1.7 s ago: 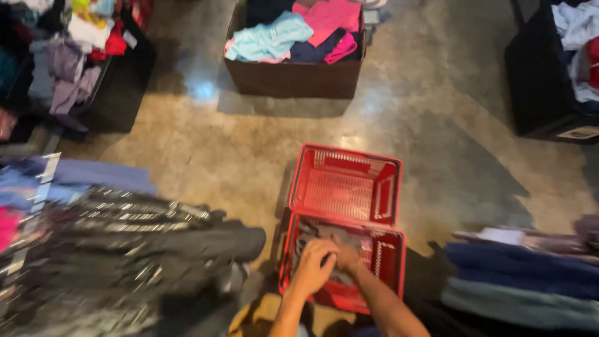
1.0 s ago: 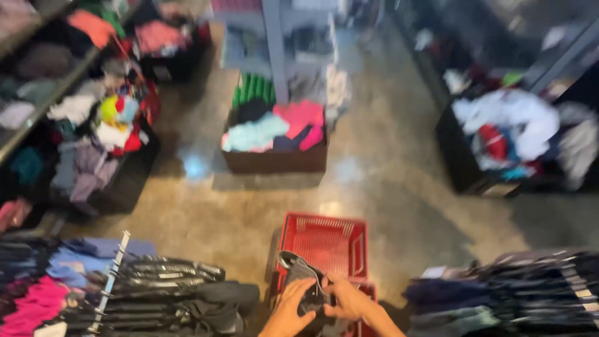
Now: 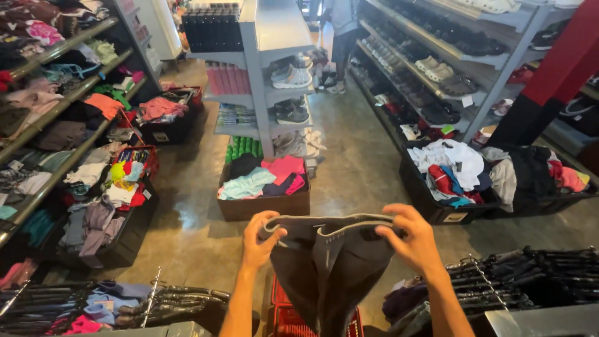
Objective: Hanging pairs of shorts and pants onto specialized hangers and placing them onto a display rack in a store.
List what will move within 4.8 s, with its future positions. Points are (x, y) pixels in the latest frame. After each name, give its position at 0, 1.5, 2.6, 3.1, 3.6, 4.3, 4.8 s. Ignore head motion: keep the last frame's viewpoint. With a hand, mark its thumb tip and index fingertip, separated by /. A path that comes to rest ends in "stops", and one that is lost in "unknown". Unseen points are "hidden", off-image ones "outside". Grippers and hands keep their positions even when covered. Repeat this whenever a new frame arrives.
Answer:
grey shorts: (328, 267) (303, 255) (335, 291) (303, 303) (305, 292) (311, 300) (314, 283)
left hand: (283, 228)/(275, 225) (240, 207)/(217, 205) (316, 251)/(322, 236) (332, 264)/(325, 259) (320, 250)/(322, 237) (300, 265)/(321, 248) (267, 240)/(276, 229)
right hand: (379, 232)/(388, 232) (385, 227)/(387, 216) (398, 216)/(393, 217) (352, 228)/(349, 222) (321, 271)/(322, 234) (327, 277)/(334, 231) (367, 255)/(364, 242)

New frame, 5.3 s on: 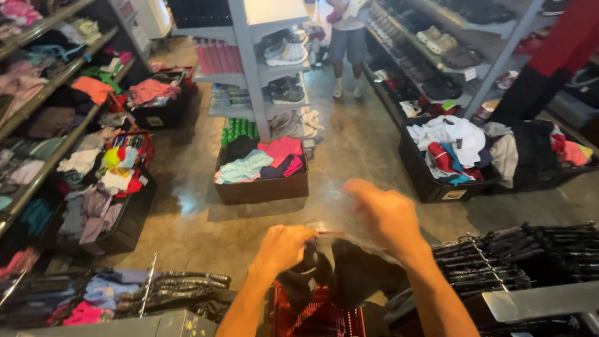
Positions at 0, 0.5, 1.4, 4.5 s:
grey shorts: (332, 270) (305, 266) (316, 250) (317, 260)
left hand: (302, 238)/(312, 235) (282, 236)/(297, 228) (266, 225)/(258, 211) (285, 248)/(270, 253)
right hand: (366, 211)/(351, 190) (348, 250)/(343, 231) (346, 225)/(356, 217) (367, 300)/(370, 289)

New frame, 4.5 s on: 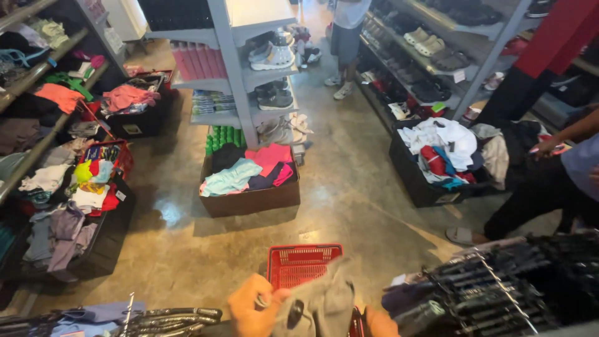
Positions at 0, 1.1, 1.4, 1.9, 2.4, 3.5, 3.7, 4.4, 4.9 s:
grey shorts: (320, 304) outside outside outside outside outside outside outside outside
black clip hanger: hidden (361, 256) (365, 293) (372, 287) (381, 259) (379, 279) (376, 278) (375, 264) (376, 325)
left hand: (283, 291)/(267, 300) (374, 328)/(382, 310) (356, 298)/(362, 281) (357, 299)/(339, 286) (347, 293)/(342, 272) (350, 279)/(339, 267) (349, 279)/(336, 265) (294, 236)/(289, 211) (259, 265)/(267, 234)
right hand: (369, 323)/(371, 310) (384, 278)/(370, 256) (368, 309)/(360, 271) (383, 268)/(368, 244) (374, 260)/(363, 228) (370, 266)/(361, 254) (364, 268)/(358, 255) (352, 281)/(354, 275) (313, 286)/(310, 245)

